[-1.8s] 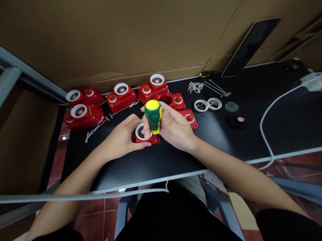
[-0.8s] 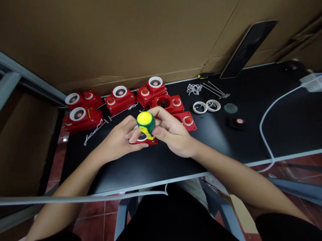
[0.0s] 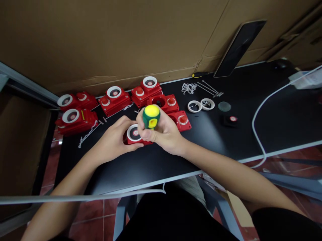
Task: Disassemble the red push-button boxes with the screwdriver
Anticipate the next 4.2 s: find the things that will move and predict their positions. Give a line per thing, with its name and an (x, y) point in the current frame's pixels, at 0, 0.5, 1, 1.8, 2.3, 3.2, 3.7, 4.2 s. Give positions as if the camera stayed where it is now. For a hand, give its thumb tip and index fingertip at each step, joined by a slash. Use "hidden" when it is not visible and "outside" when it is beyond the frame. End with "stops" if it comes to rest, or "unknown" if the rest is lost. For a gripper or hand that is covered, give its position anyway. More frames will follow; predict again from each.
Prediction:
green and yellow screwdriver: (151, 118) (144, 120) (150, 122) (149, 116) (158, 125) (144, 144) (217, 91) hidden
right hand: (144, 137)/(145, 121) (148, 118)/(140, 125) (166, 119)/(145, 122) (147, 125)/(147, 120) (134, 150)/(145, 137) (155, 138)/(151, 138) (200, 103)/(202, 102) unknown

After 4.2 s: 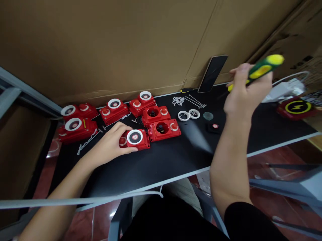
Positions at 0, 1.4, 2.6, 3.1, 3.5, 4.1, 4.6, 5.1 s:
green and yellow screwdriver: hidden (152, 119) (154, 113) (156, 110) (155, 111) (155, 111) (151, 114) (149, 119)
left hand: (140, 149)/(134, 134) (138, 148)/(137, 134) (142, 153)/(138, 135) (142, 152)/(138, 134) (143, 152)/(138, 135) (143, 152)/(138, 135) (143, 152)/(139, 134) (143, 154)/(139, 137)

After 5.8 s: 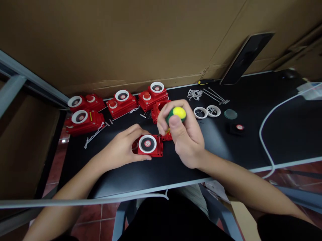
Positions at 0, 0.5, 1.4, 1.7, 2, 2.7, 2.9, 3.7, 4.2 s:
green and yellow screwdriver: (175, 117) (168, 128) (177, 125) (179, 123) (178, 124) (166, 128) (168, 130) (168, 124) (169, 128)
right hand: (166, 121)/(162, 118) (167, 122)/(158, 124) (179, 118)/(175, 119) (179, 113)/(176, 116) (179, 115)/(174, 117) (169, 127)/(154, 117) (176, 129)/(156, 117) (176, 119)/(158, 121) (183, 117)/(157, 128)

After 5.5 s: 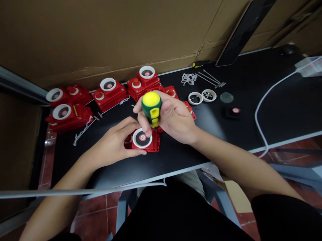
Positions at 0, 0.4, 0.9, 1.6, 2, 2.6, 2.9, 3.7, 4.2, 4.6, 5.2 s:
green and yellow screwdriver: (152, 110) (156, 107) (161, 108) (154, 106) (155, 104) (158, 104) (159, 105) (159, 101) (158, 110) (201, 58) (156, 130)
right hand: (160, 103)/(141, 107) (169, 93)/(145, 105) (168, 110)/(155, 97) (168, 94)/(140, 97) (167, 96)/(140, 101) (166, 80)/(133, 91) (159, 106)/(146, 97) (165, 93)/(151, 98) (179, 104)/(150, 96) (195, 47)/(175, 59) (159, 129)/(161, 132)

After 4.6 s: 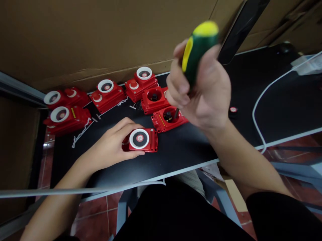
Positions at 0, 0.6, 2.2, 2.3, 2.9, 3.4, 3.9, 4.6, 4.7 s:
green and yellow screwdriver: (194, 60) (154, 131) hidden (162, 135) (199, 89) (170, 98) (166, 97) (166, 97) (164, 101)
red push-button box with white ring: (140, 141) (138, 142) (127, 143) (127, 140) (136, 136) (140, 135) stops
left hand: (146, 152)/(143, 133) (146, 153)/(141, 136) (110, 119)/(113, 109) (105, 123)/(111, 110) (137, 147)/(137, 125) (141, 146)/(141, 127) stops
right hand: (186, 50)/(169, 61) (158, 130)/(159, 132) unknown

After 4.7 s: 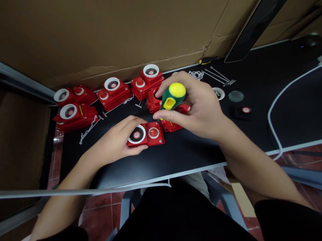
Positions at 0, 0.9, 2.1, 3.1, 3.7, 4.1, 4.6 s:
green and yellow screwdriver: (172, 100) (169, 112) (168, 115) (171, 102) stops
left hand: (145, 145)/(147, 126) (149, 152)/(152, 130) stops
right hand: (148, 117)/(157, 98) (150, 130)/(152, 108) (173, 123)/(160, 101) (190, 86)/(157, 95) (176, 96)/(162, 97) (184, 93)/(162, 96) (178, 92)/(171, 95)

